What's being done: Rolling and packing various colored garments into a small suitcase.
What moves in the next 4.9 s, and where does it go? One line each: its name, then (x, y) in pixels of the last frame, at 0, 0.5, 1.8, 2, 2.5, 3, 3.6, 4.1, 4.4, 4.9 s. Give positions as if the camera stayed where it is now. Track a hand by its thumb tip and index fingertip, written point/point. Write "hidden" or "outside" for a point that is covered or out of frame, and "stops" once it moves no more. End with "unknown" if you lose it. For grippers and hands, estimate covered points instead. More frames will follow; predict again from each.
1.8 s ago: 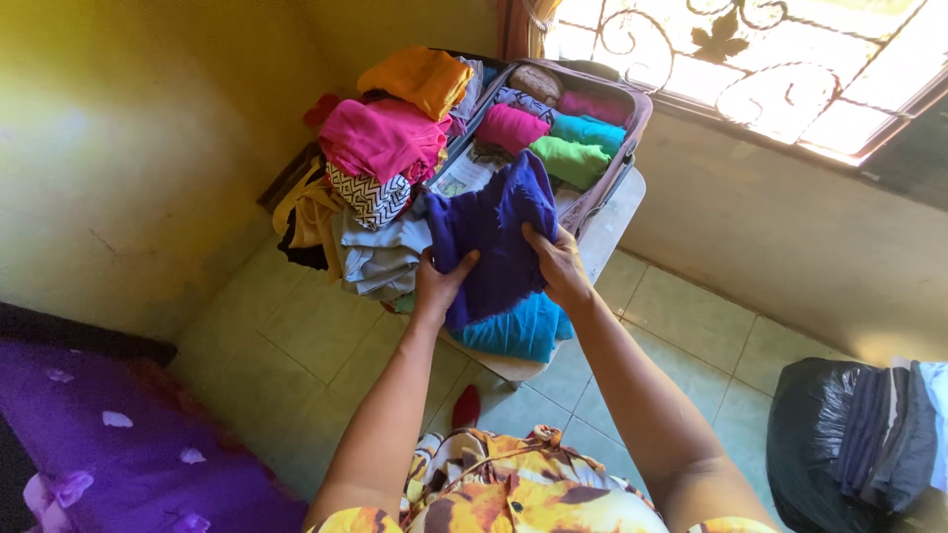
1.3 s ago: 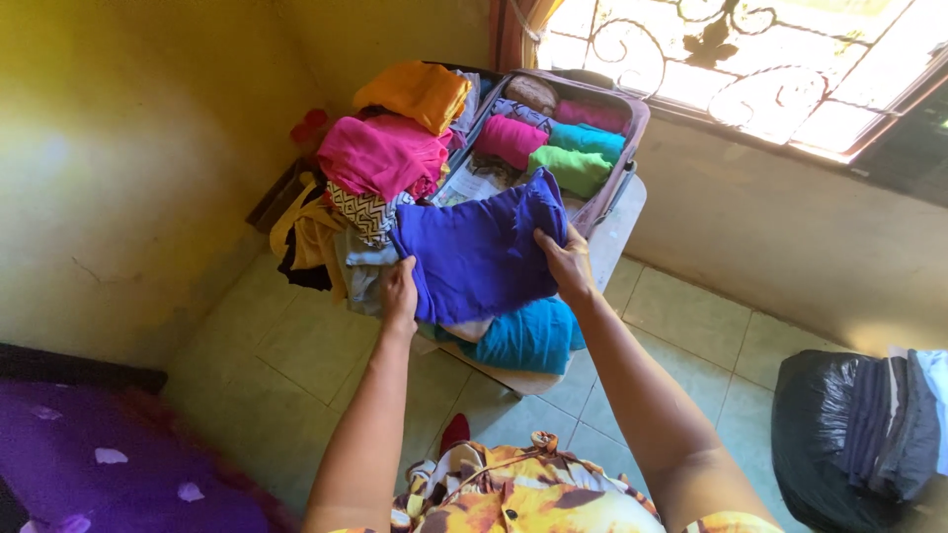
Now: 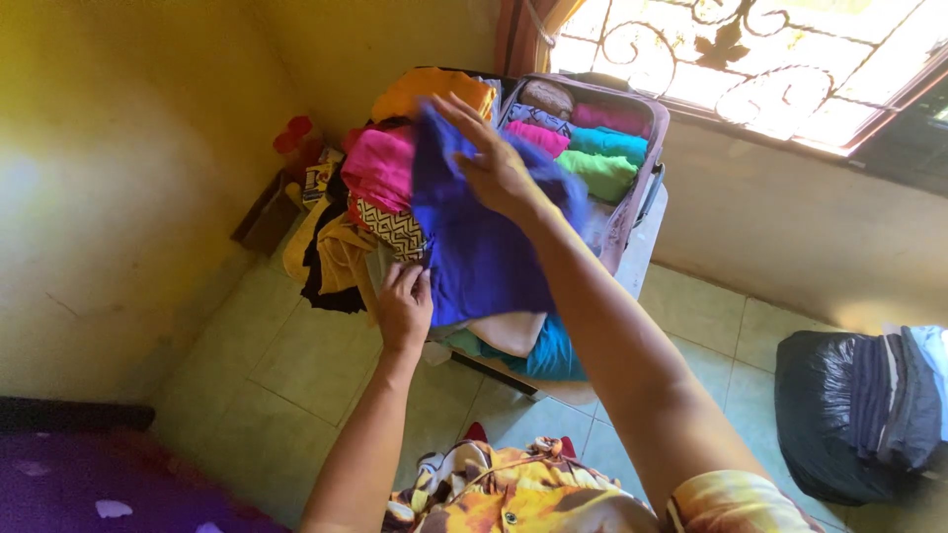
royal blue garment: (481, 244) (459, 206) (610, 135) (569, 278) (642, 292) (696, 289) (743, 285) (691, 319) (720, 270) (713, 167)
left hand: (424, 270)/(423, 266) (486, 280)/(471, 248) (551, 152)/(543, 114) (508, 273)/(513, 259) (615, 307)/(614, 287) (639, 248)/(647, 224) (698, 239)/(706, 217) (673, 261)/(678, 249) (673, 245)/(677, 227) (609, 99)/(619, 90)
right hand: (453, 158)/(437, 101) (486, 273)/(479, 251) (714, 175)/(720, 139) (642, 284)/(636, 271) (687, 293)/(674, 273) (768, 280)/(768, 262) (831, 283)/(835, 255) (776, 301)/(774, 282) (802, 280)/(812, 269) (852, 170)/(846, 173)

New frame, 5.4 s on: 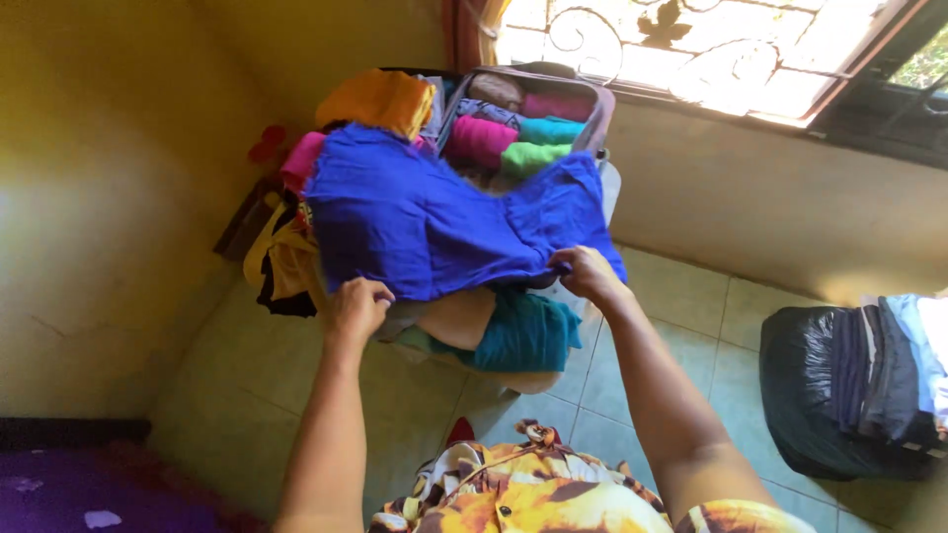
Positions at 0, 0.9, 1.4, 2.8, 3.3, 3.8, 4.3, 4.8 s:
royal blue garment: (452, 230) (457, 238) (457, 232) (408, 221) (428, 209) (444, 210) (412, 208) (443, 216)
left hand: (384, 299)/(389, 294) (455, 308)/(456, 308) (477, 294)/(477, 283) (455, 259)/(446, 248) (478, 321)/(466, 263) (420, 192)/(410, 188) (436, 203)/(417, 200) (455, 227)/(451, 217)
right hand: (564, 272)/(550, 261) (582, 272)/(587, 266) (578, 264)/(594, 261) (498, 249)/(499, 237) (531, 172)/(533, 166) (539, 176)/(568, 129) (492, 240)/(486, 201) (600, 144)/(588, 127)

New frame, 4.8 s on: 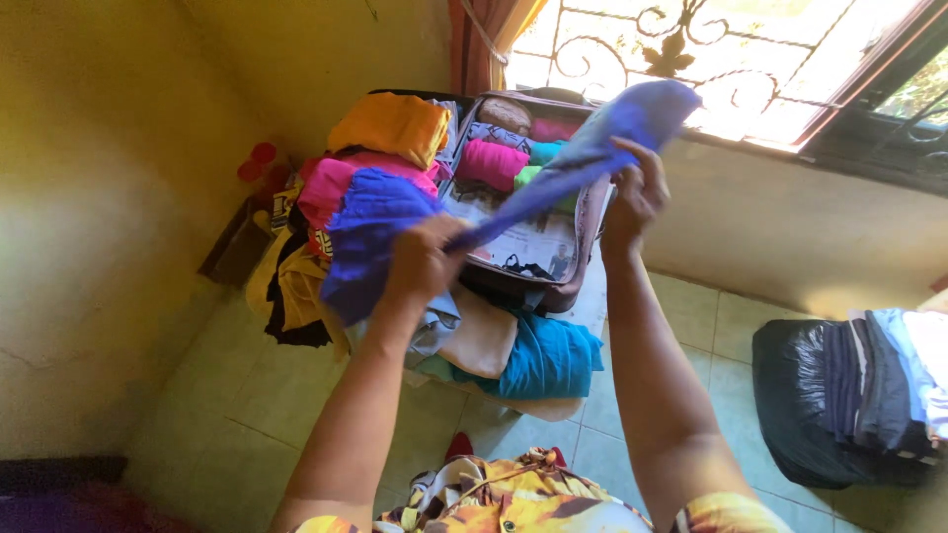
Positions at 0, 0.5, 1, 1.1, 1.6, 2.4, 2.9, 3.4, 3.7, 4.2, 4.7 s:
royal blue garment: (467, 230) (475, 262) (443, 258) (443, 261) (454, 257) (463, 212) (460, 171) (490, 220) (510, 223) (515, 183) (507, 263)
left hand: (480, 241)/(476, 231) (522, 315)/(520, 296) (475, 280)/(474, 279) (475, 291)/(472, 286) (486, 290)/(441, 245) (431, 185)/(448, 179) (392, 131)/(383, 118) (408, 177)/(422, 183) (431, 177)/(407, 163) (441, 158)/(434, 130) (454, 319)/(459, 300)
right hand: (624, 162)/(613, 145) (631, 238)/(657, 206) (523, 309)/(507, 314) (529, 287)/(516, 286) (532, 258)/(538, 245) (518, 235)/(537, 191) (560, 151)/(552, 129) (589, 178)/(579, 156) (604, 164)/(606, 136) (606, 153)/(602, 125) (596, 280)/(584, 271)

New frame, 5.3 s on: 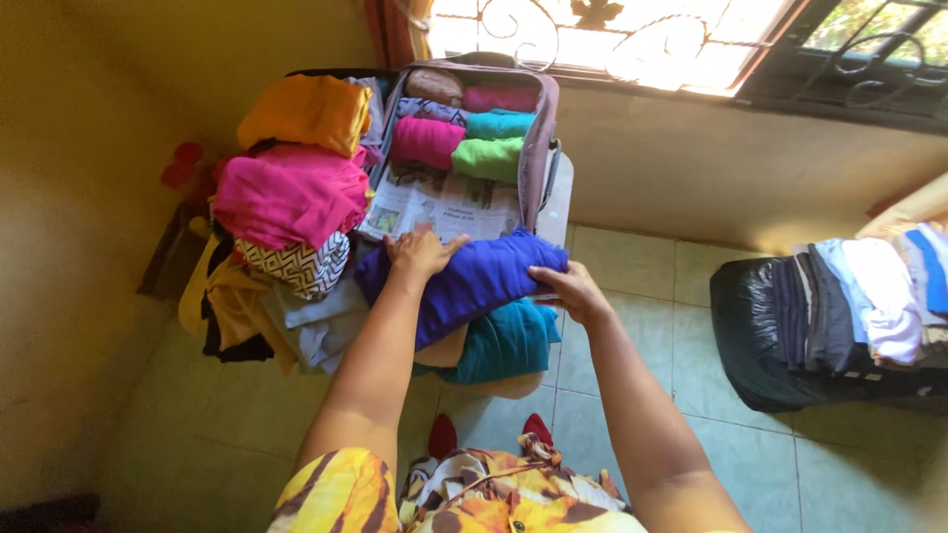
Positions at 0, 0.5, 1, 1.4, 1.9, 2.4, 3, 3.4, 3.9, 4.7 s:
royal blue garment: (471, 278) (495, 236) (466, 149) (459, 237) (464, 272) (465, 278) (456, 273) (429, 275) (434, 296) (467, 288)
left hand: (467, 237)/(432, 240) (450, 197)/(476, 209) (414, 153)/(409, 146) (425, 243)/(422, 242) (445, 292)/(442, 290) (442, 289)/(438, 290) (402, 288)/(391, 285) (416, 335)/(399, 305) (392, 362)/(401, 339) (438, 330)/(423, 324)
right hand: (536, 259)/(530, 262) (539, 186)/(513, 183) (513, 155)/(511, 139) (494, 228)/(484, 218) (496, 272)/(491, 263) (497, 263)/(493, 255) (506, 263)/(513, 254) (486, 310)/(468, 269) (482, 344)/(469, 324) (503, 316)/(515, 316)

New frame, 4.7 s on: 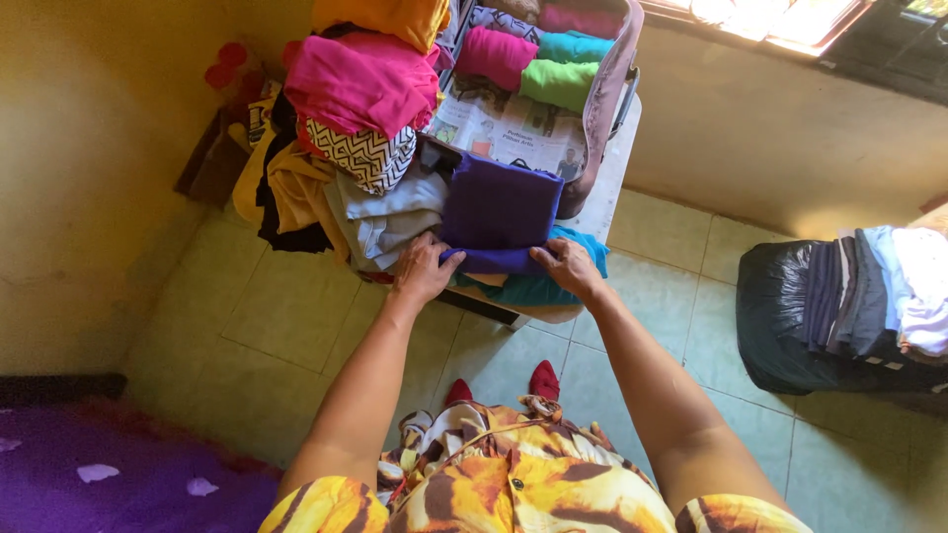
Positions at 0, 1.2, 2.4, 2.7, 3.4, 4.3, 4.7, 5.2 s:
royal blue garment: (498, 218) (490, 225) (475, 252) (469, 236) (474, 221) (509, 188) (498, 138) (502, 122)
left hand: (465, 254)/(448, 249) (477, 271)/(475, 275) (484, 241)/(483, 242) (485, 231)/(478, 226) (487, 220)/(478, 198) (494, 155)/(482, 146) (484, 123)/(466, 110) (495, 121)/(468, 104)
right hand: (530, 249)/(541, 253) (498, 252)/(496, 229) (482, 268)/(483, 249) (478, 263)/(487, 232) (488, 251)/(498, 182) (525, 211)/(522, 175) (526, 157)/(523, 121) (524, 139)/(522, 111)

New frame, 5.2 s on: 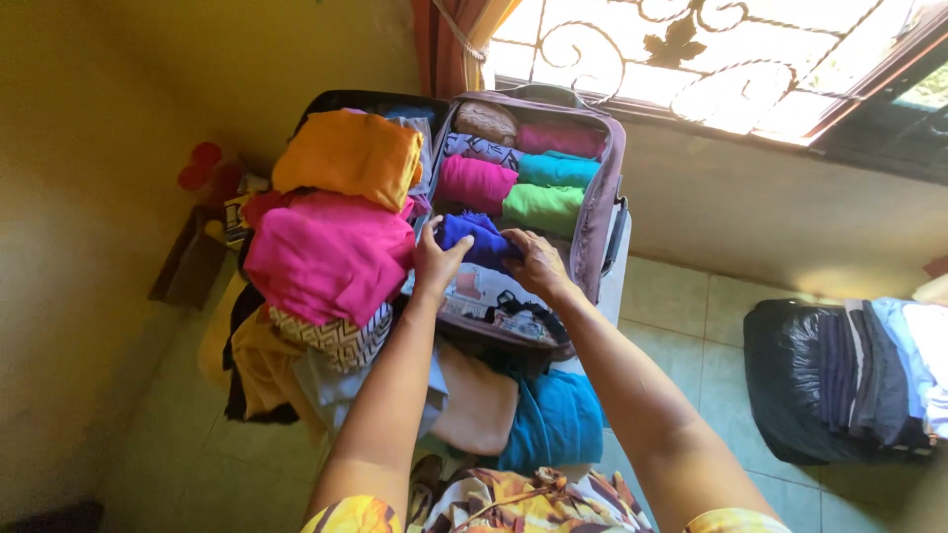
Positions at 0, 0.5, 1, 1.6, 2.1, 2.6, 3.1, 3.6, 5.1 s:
royal blue garment: (478, 241) (486, 246) (508, 241) (516, 248) (521, 255) (525, 257) (517, 252) (498, 263) (487, 275)
folded orange garment: (350, 157) (350, 157) (350, 157) (350, 157) (350, 157) (350, 157) (350, 157) (350, 157) (303, 235)
left hand: (471, 237)/(440, 215) (477, 258)/(448, 233) (500, 258)/(477, 232) (516, 276)/(519, 241) (523, 278)/(517, 250) (520, 279)/(514, 248) (520, 291)/(527, 245) (461, 274)/(450, 242) (315, 227)/(315, 218)
right hand: (503, 264)/(500, 234) (515, 254)/(505, 240) (537, 247)/(533, 239) (538, 254)/(533, 246) (542, 265)/(531, 247) (546, 265)/(542, 255) (545, 264)/(543, 253) (509, 265)/(502, 241) (327, 293)/(320, 278)

